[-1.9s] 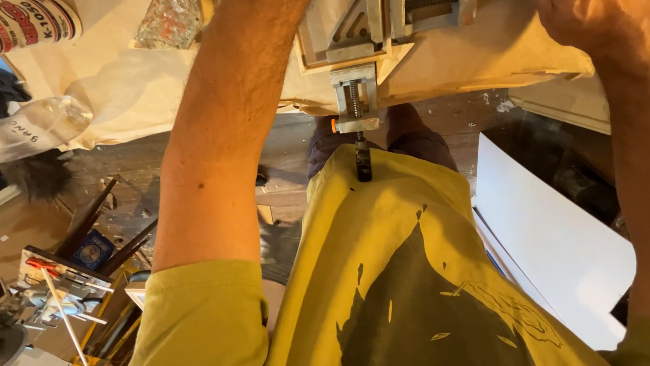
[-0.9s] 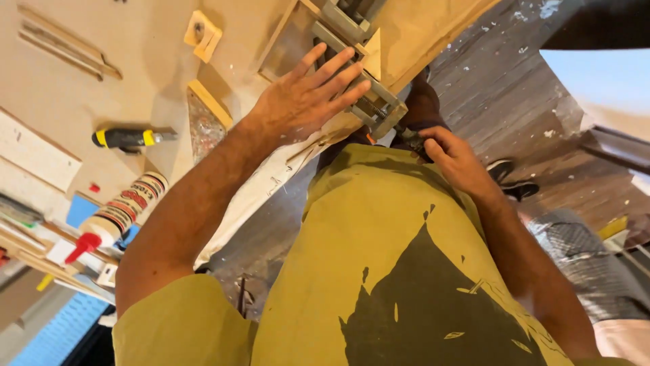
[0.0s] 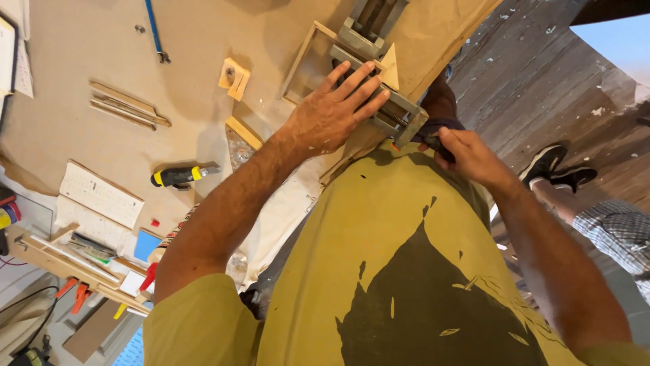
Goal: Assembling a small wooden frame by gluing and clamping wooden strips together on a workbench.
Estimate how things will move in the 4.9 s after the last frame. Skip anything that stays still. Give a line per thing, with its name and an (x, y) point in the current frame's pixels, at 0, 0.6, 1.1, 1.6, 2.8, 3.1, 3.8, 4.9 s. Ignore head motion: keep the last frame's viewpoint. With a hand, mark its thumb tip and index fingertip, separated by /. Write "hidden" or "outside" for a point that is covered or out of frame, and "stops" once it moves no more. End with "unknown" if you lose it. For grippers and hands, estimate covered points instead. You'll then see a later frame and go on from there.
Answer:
gray metal corner clamp: (374, 63) (372, 65) (374, 63) (379, 63) (373, 66) (372, 64) (374, 67) (388, 82)
small square wooden frame: (327, 69) (327, 69) (327, 69) (327, 69) (327, 69) (327, 69) (326, 64) (344, 68)
left hand: (356, 117)/(387, 92) (348, 116)/(385, 91) (346, 110)/(388, 91) (342, 120)/(337, 102) (353, 92)/(367, 93) (358, 92)/(367, 85) (400, 162)/(399, 162) (388, 173)/(390, 164)
right hand: (442, 129)/(421, 151) (429, 142)/(434, 134) (414, 150)/(431, 132) (420, 143)/(428, 141) (421, 137)/(437, 152) (419, 138)/(430, 154) (483, 9)/outside (480, 41)/(502, 20)

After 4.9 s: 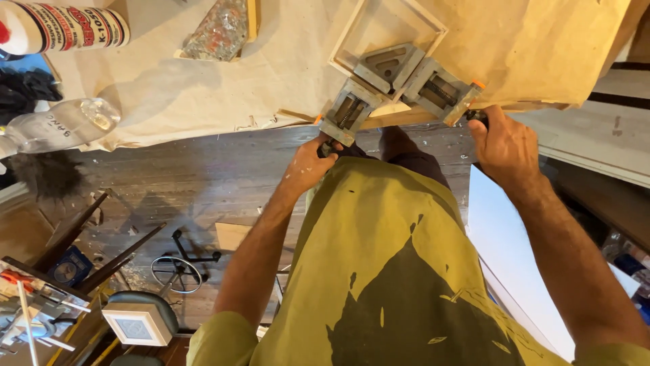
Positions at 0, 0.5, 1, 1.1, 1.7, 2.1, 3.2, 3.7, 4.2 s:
gray metal corner clamp: (394, 89) (396, 78) (403, 59) (403, 58) (402, 55) (400, 54) (400, 53) (400, 63) (402, 52)
small square wooden frame: (388, 43) (382, 37) (365, 35) (368, 35) (372, 33) (371, 33) (369, 33) (370, 31) (375, 29)
left hand: (332, 156)/(339, 150) (352, 153)/(351, 148) (334, 139)/(348, 138) (311, 49)/(309, 43) (324, 8)/outside (324, 9)/outside (325, 12)/outside (319, 10)/outside (286, 56)/(284, 34)
right hand: (473, 122)/(487, 123) (496, 97)/(503, 87) (525, 27)/(551, 14) (505, 43)/(540, 13) (502, 25)/(513, 7) (501, 26)/(511, 10) (503, 12)/(519, 15) outside/(540, 17) (583, 92)/(571, 86)

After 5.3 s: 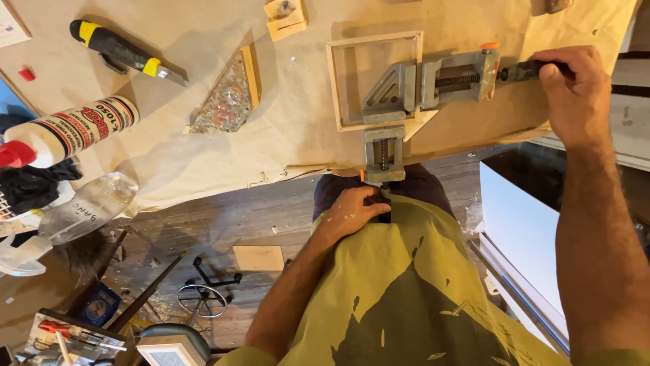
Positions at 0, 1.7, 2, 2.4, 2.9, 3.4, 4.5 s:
gray metal corner clamp: (406, 102) (418, 100) (409, 98) (403, 86) (395, 94) (395, 94) (396, 100)
small square wooden frame: (376, 80) (396, 62) (393, 55) (387, 43) (383, 53) (381, 55) (387, 57)
left hand: (390, 206)/(383, 205) (365, 197)/(355, 181) (360, 180)/(352, 178) (349, 185)/(333, 172) (311, 140)/(305, 131) (328, 74)/(333, 66) (327, 133)/(328, 126)
right hand: (542, 63)/(536, 58) (532, 108)/(520, 110) (509, 117)/(517, 103) (506, 104)/(503, 99) (481, 68)/(493, 49) (439, 34)/(433, 35) (528, 125)/(515, 149)

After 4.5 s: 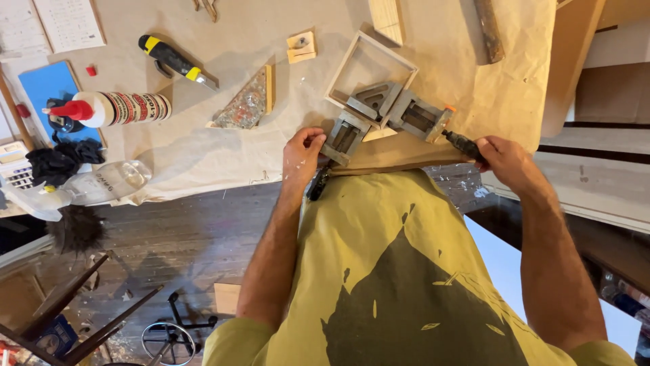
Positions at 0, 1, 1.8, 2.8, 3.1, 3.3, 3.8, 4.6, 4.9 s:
small square wooden frame: (371, 79) (371, 79) (375, 79) (386, 92) (388, 96) stops
left hand: (321, 137)/(323, 134) (327, 134)/(320, 125) (327, 88)/(330, 80) (349, 135)/(347, 126) (352, 138)/(349, 130) (353, 138)/(351, 131) (350, 138)/(348, 129) stops
right hand: (481, 141)/(474, 162) (447, 154)/(470, 144) (428, 55)/(417, 57) (438, 123)/(432, 117) (437, 124)/(434, 122) (438, 125)/(435, 124) (433, 132)/(434, 119) stops

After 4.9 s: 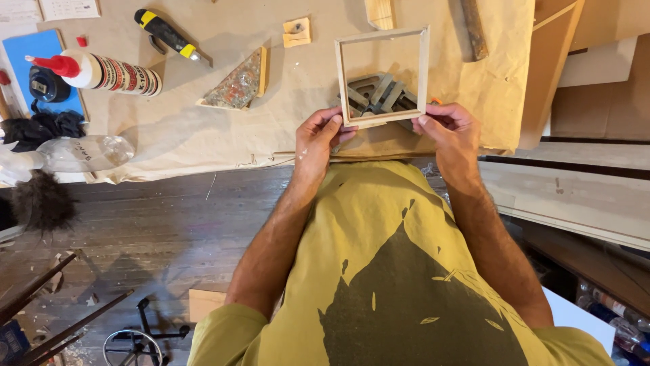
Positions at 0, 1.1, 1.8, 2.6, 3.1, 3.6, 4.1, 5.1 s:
small square wooden frame: (383, 77) (384, 109) (382, 104) (383, 106) (382, 108) (374, 105) (381, 97) (381, 98)
left hand: (338, 117)/(341, 109) (338, 92)/(338, 70) (341, 90)/(339, 69) (345, 91)/(345, 70) (343, 92)/(342, 72) (334, 90)/(332, 71) (348, 118)/(346, 103) (352, 120)/(347, 106)
right hand: (418, 118)/(425, 107) (427, 77)/(432, 61) (424, 71)/(424, 56) (422, 71)/(421, 60) (422, 74)/(422, 61) (413, 119)/(408, 103) (414, 129)/(412, 117) (415, 129)/(415, 116)

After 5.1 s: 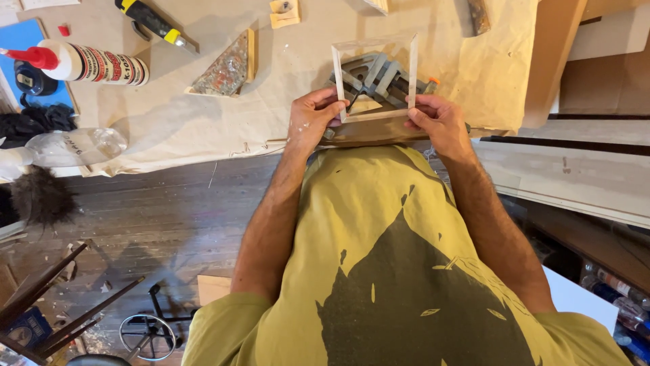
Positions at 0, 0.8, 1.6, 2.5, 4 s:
small square wooden frame: (375, 79) (376, 79) (376, 79) (374, 78) (404, 68)
left hand: (345, 104)/(339, 89) (344, 103)/(338, 89) (344, 103)/(338, 89) (344, 102)/(338, 89) (369, 112)/(364, 90)
right hand: (411, 111)/(411, 97) (418, 108)/(412, 98) (421, 105)/(413, 98) (403, 122)/(418, 86) (392, 122)/(390, 112)

